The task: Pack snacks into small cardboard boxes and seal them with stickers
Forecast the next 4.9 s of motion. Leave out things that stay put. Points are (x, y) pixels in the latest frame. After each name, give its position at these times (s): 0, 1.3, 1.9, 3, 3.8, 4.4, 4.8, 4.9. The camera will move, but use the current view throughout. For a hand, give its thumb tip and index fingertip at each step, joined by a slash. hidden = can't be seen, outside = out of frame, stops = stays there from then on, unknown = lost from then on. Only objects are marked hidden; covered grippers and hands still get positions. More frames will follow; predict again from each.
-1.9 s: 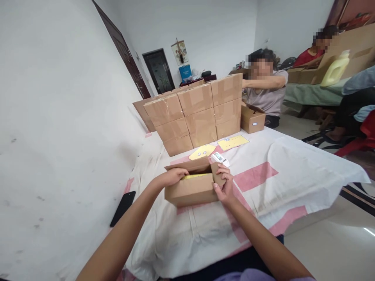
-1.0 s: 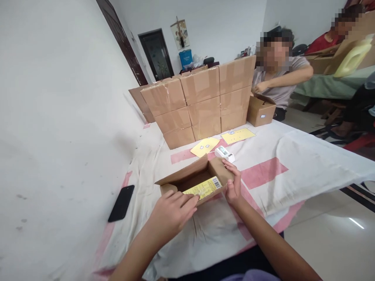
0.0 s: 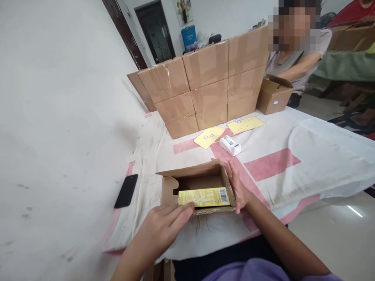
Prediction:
left hand: (182, 215)/(193, 211) (189, 222)/(194, 209) (204, 201)/(199, 155) (205, 206)/(204, 159) (210, 209)/(208, 163) (187, 190)/(185, 186) (155, 184)/(155, 191) (152, 188)/(153, 192)
right hand: (236, 220)/(229, 159) (230, 204)/(221, 157) (221, 201)/(223, 156) (218, 199)/(222, 157) (217, 202)/(223, 157) stops

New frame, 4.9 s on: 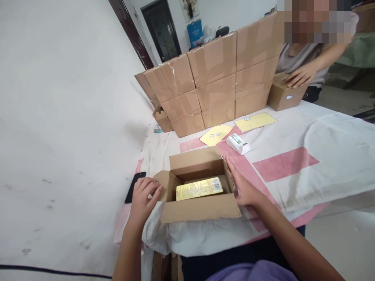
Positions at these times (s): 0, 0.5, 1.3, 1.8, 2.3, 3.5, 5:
small cardboard box: (199, 188) (199, 188) (195, 188) (194, 185) (198, 183) (210, 186) (210, 183)
yellow snack carton: (199, 189) (208, 187) (198, 181) (197, 180) (194, 182) hidden hidden
left hand: (159, 186)/(160, 190) (206, 191)/(212, 183) (191, 185)/(205, 173) (195, 186)/(206, 172) (178, 220)/(168, 184) (181, 183)/(187, 170) (221, 195)/(215, 172)
right hand: (221, 202)/(228, 158) (221, 206)/(224, 159) (219, 206)/(225, 159) (217, 202)/(223, 159) (223, 199)/(221, 169) (233, 160)/(226, 153) (239, 138)/(242, 139)

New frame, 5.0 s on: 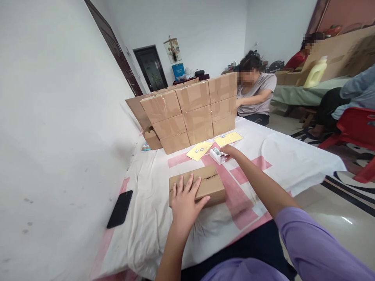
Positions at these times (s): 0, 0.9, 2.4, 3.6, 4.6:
right hand: (217, 152)/(220, 152) (221, 155)/(227, 159) (222, 157)/(228, 156) (222, 158)/(228, 155) (224, 160)/(228, 155)

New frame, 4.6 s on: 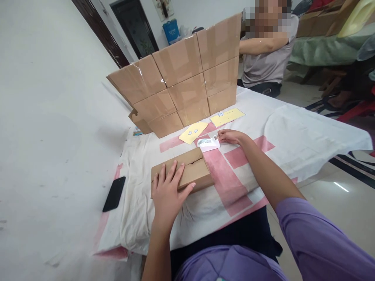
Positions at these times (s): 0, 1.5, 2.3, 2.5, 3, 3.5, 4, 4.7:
small cardboard box: (182, 174) (179, 176) (179, 176) (180, 175) (178, 180) (176, 185) stops
white tape dispenser: (208, 144) (204, 143) (222, 130) stops
strip of clear tape: hidden hidden hidden (225, 123) (172, 165) (183, 166) (179, 173) (178, 173)
left hand: (190, 181)/(183, 164) (191, 183)/(183, 166) (191, 183)/(184, 167) (191, 181)/(184, 167) (172, 176)/(177, 168) (190, 185)/(180, 170) (186, 197)/(184, 182) (194, 195)/(179, 177)
right hand: (218, 142)/(223, 137) (214, 129)/(217, 122) (220, 132)/(230, 115) (220, 124)/(224, 118) (173, 173)/(179, 167) (185, 174)/(179, 158) (186, 174)/(183, 162) (185, 170)/(182, 162)

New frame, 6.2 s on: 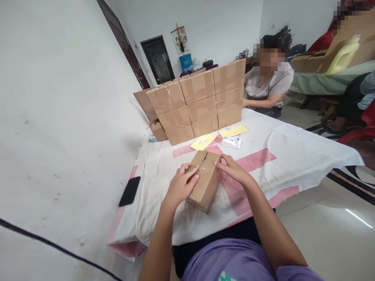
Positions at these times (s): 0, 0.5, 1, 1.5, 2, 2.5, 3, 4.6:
small cardboard box: (203, 180) (195, 168) (200, 163) (201, 160) (192, 178) (204, 176) (205, 174) hidden
small white and blue sticker: hidden hidden (230, 130) (230, 128) (220, 159) (224, 172) hidden hidden
left hand: (196, 176)/(199, 169) (179, 154)/(185, 155) (181, 170)/(187, 165) (182, 171)/(187, 164) (180, 167)/(183, 166) (198, 188)/(197, 165) (197, 185)/(198, 164) (180, 182)/(184, 172)
right hand: (215, 163)/(216, 159) (224, 166)/(221, 168) (229, 131)/(229, 129) (231, 126)/(230, 128) (222, 158)/(221, 162) (227, 175)/(222, 173) (227, 186)/(230, 171) unknown

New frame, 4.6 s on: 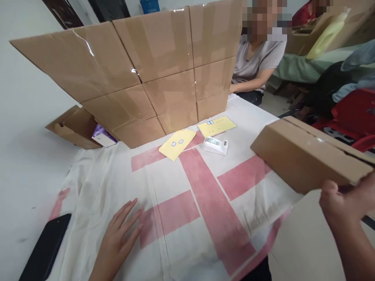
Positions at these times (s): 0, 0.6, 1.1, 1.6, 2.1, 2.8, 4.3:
small cardboard box with notched flaps: (76, 129) (76, 129) (66, 124) (32, 133) (83, 181) (190, 235) outside
purple soft packet: (104, 136) (104, 136) (96, 131) (83, 145) (139, 186) (290, 191) outside
left hand: (139, 225)/(144, 209) (90, 212)/(87, 196) (89, 135)/(54, 138) (75, 151)/(20, 152) (126, 202)/(62, 202) (165, 260)/(146, 210) outside/(160, 270)

